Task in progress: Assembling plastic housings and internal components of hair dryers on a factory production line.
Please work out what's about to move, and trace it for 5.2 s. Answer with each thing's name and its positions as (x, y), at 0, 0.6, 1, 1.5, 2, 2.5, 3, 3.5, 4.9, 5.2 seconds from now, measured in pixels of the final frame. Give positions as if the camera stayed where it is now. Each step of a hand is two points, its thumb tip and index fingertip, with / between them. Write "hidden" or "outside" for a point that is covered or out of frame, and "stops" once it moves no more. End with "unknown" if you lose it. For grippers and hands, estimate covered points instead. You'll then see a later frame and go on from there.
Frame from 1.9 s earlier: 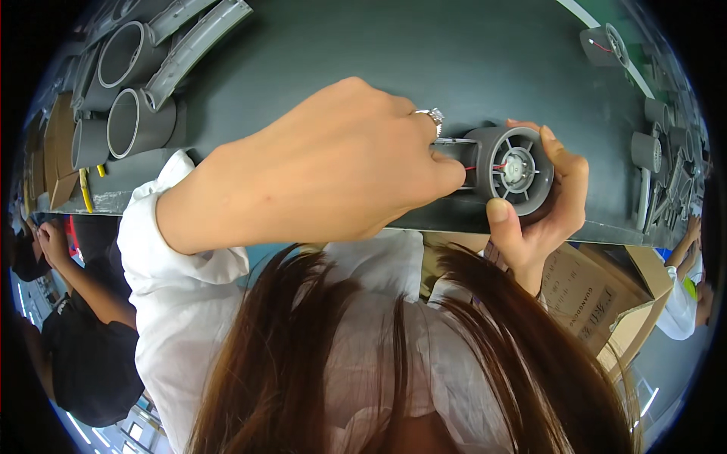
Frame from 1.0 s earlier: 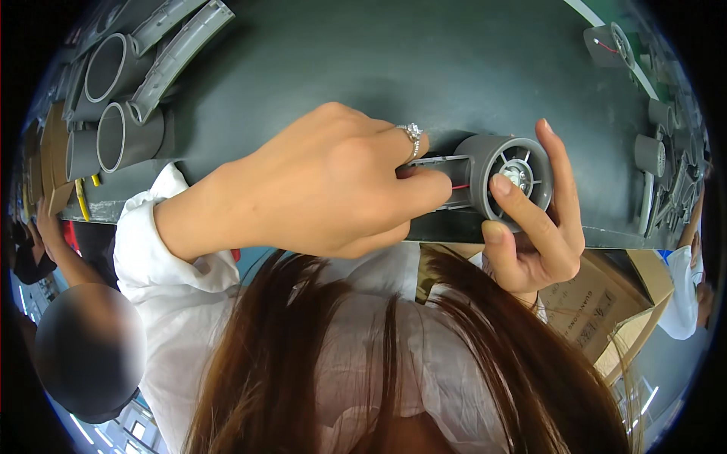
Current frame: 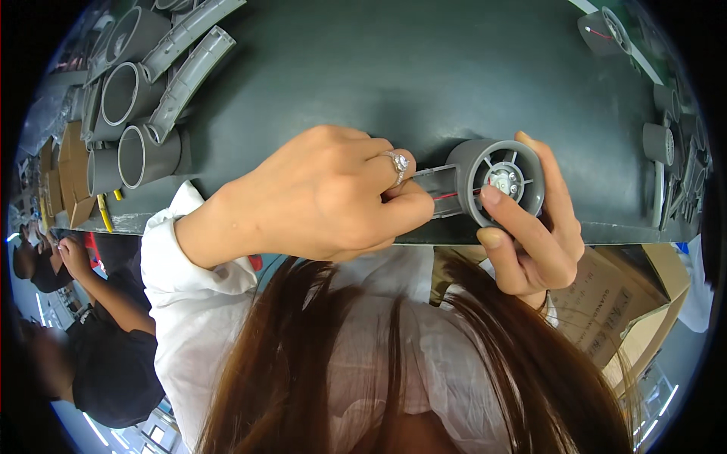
gray dryer housing with fitted motor: (483, 184) (517, 204) (579, 204) (565, 191) (541, 188) (541, 186) (527, 183) (518, 185) hidden hidden
left hand: (389, 207)/(372, 202) (380, 208)/(368, 204) (397, 212)/(391, 190) (413, 217)/(394, 214) (407, 231)/(389, 223) (400, 234)/(378, 213) (393, 232)/(373, 214) (386, 236)/(365, 211) unknown
right hand: (478, 221)/(487, 185) (478, 220)/(487, 181) (474, 212)/(531, 163) (473, 216)/(513, 177) (470, 220)/(510, 195) (470, 223)/(513, 202) (465, 228)/(504, 193) (466, 237)/(480, 183) (548, 177)/(595, 139) (650, 180)/(671, 186)

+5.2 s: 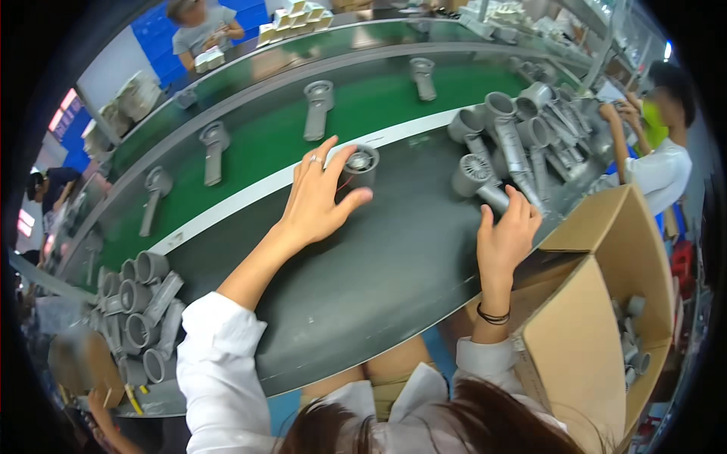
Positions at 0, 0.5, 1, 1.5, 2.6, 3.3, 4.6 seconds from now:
round gray motor insert with red wire: (360, 166) (361, 170) (320, 207) (329, 273) (338, 285) (340, 284) (380, 310)
gray dryer housing with handle: (482, 185) (460, 197) (363, 282) (367, 285) (367, 285) (367, 285) (378, 274)
left hand: (360, 189)/(349, 145) (367, 190)/(365, 156) (336, 232)/(320, 183) (331, 299)/(338, 245) (311, 305)/(309, 302) (298, 296)/(304, 313) (335, 322)/(325, 298)
right hand: (484, 210)/(504, 189) (471, 220)/(482, 189) (352, 320)/(378, 256) (374, 326)/(370, 287) (334, 312)/(333, 249) (345, 321)/(336, 280) (382, 318)/(384, 293)

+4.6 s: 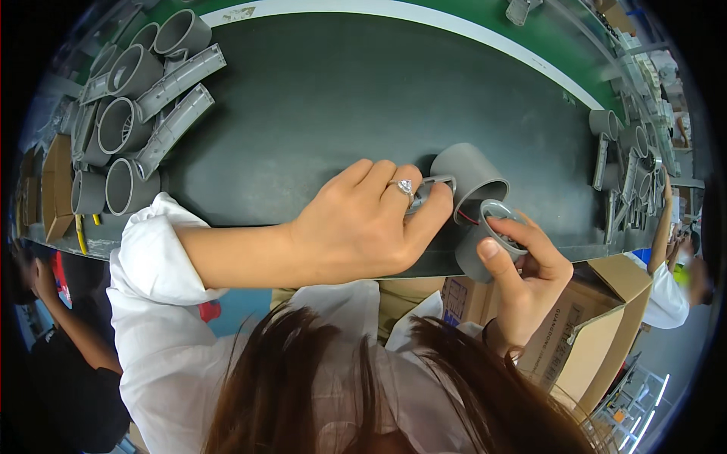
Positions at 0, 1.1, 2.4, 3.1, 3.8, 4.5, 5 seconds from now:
round gray motor insert with red wire: (491, 239) (483, 237) (491, 220) (475, 147) (469, 145) (467, 134) (465, 123)
gray dryer housing with handle: (460, 182) (460, 174) (465, 165) (446, 182) (440, 171) (439, 167) (434, 159)
left hand: (412, 213)/(431, 183) (399, 205)/(430, 187) (414, 182)/(406, 179) (399, 171)/(404, 153) (421, 162)/(419, 151) (402, 154)/(400, 143) (387, 149)/(388, 138)
right hand: (480, 247)/(496, 221) (469, 237)/(486, 218) (466, 227)/(498, 204) (458, 174)/(476, 147) (466, 200)/(478, 146) (468, 181)/(492, 142) (469, 153)/(495, 115)

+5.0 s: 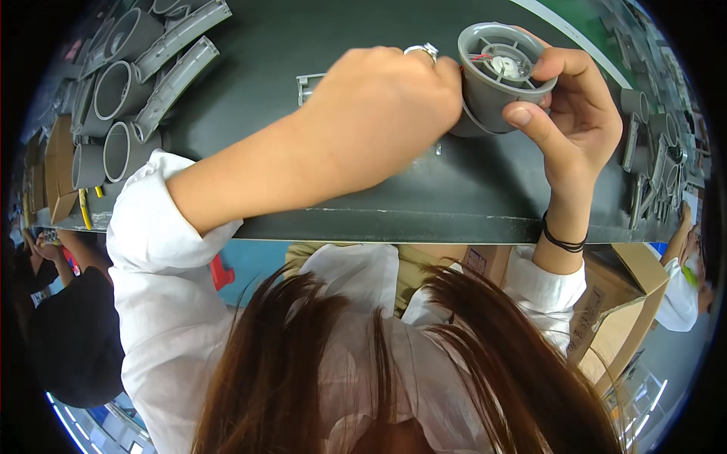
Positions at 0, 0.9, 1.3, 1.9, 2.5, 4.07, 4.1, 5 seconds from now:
round gray motor insert with red wire: (504, 75) (492, 81) (493, 83) (493, 115) (492, 120) (509, 140) (511, 143) (524, 168)
gray dryer housing with handle: (463, 119) (446, 124) (442, 122) (439, 142) (436, 144) (453, 147) (455, 150) (491, 180)
left hand: (416, 99)/(417, 87) (433, 103)/(434, 94) (428, 101)/(437, 85) (415, 120)/(431, 106) (426, 127)/(422, 120) (445, 138)/(437, 128) (443, 138)/(436, 130) (434, 164)/(428, 156)
right hand: (509, 108)/(538, 69) (475, 133)/(529, 88) (485, 129)/(534, 89) (459, 144)/(458, 71) (469, 149)/(471, 53) (486, 181)/(509, 68) (484, 187)/(510, 73) (489, 204)/(518, 107)

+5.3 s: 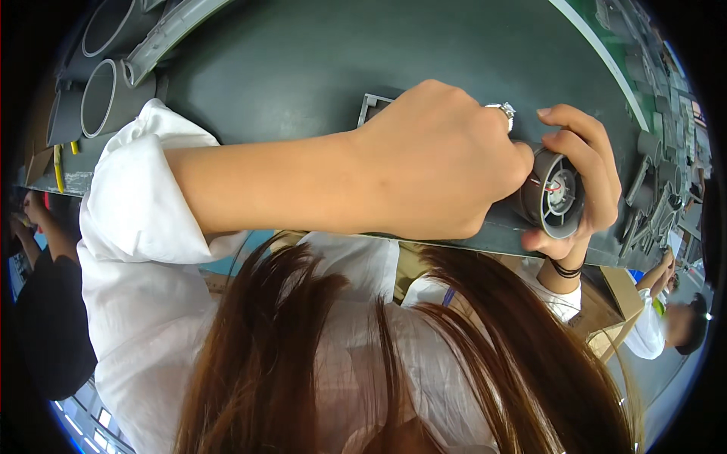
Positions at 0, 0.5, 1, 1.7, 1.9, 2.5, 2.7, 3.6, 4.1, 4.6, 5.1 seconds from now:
round gray motor insert with red wire: (553, 192) (549, 189) (542, 211) (490, 261) (489, 259) (509, 228) (513, 196) (508, 158) hidden hidden hidden
gray dryer housing with handle: (523, 193) (518, 186) (507, 190) (469, 207) (466, 203) (475, 186) (473, 182) (468, 153) hidden hidden hidden
left hand: (471, 172)/(469, 162) (472, 181)/(469, 167) (438, 203)/(439, 191) (416, 186)/(386, 211) (410, 185)/(383, 211) (427, 174)/(406, 195) (420, 190)/(412, 193) (403, 174)/(404, 167) unknown
right hand: (508, 228)/(550, 133) (522, 223)/(550, 134) (513, 251)/(547, 148) (450, 271)/(557, 202) (454, 265)/(555, 206) (492, 224)/(566, 173) (504, 203)/(557, 138) (488, 187)/(549, 129) (496, 166)/(529, 131) (506, 173)/(541, 141) (581, 146)/(620, 123)

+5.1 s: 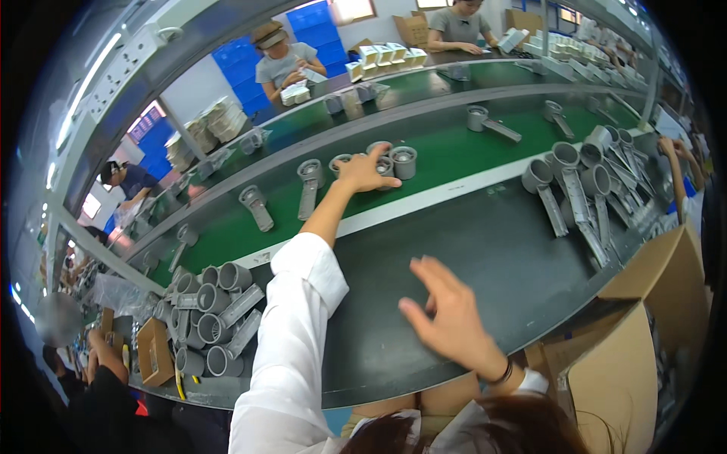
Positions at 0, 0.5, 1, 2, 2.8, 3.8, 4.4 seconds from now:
round gray motor insert with red wire: (403, 161) (403, 161) (343, 172) (472, 299) (563, 301) (547, 295) (471, 309)
round gray motor insert with red wire: (383, 169) (361, 175) (339, 177) (435, 267) hidden (453, 241) (453, 241)
round gray motor insert with red wire: (340, 166) (322, 169) (306, 173) (391, 234) (422, 226) stops
round gray motor insert with red wire: (379, 151) (379, 151) (333, 157) (459, 240) hidden (483, 215) (483, 215)
gray dryer housing with handle: (570, 170) (570, 170) (570, 170) (570, 170) (570, 170) (459, 257) (413, 335)
left hand: (397, 188)/(387, 147) (375, 196)/(372, 155) (355, 192)/(356, 162) (426, 285)/(459, 232) (585, 178)/(544, 175) (420, 298)/(433, 254) (384, 360)/(392, 320)
right hand: (404, 302)/(414, 261) (381, 193)/(407, 140) (363, 185)/(359, 155) (467, 271)/(478, 236) (488, 297)/(514, 266) (520, 290)/(551, 261) (455, 339)/(485, 249)

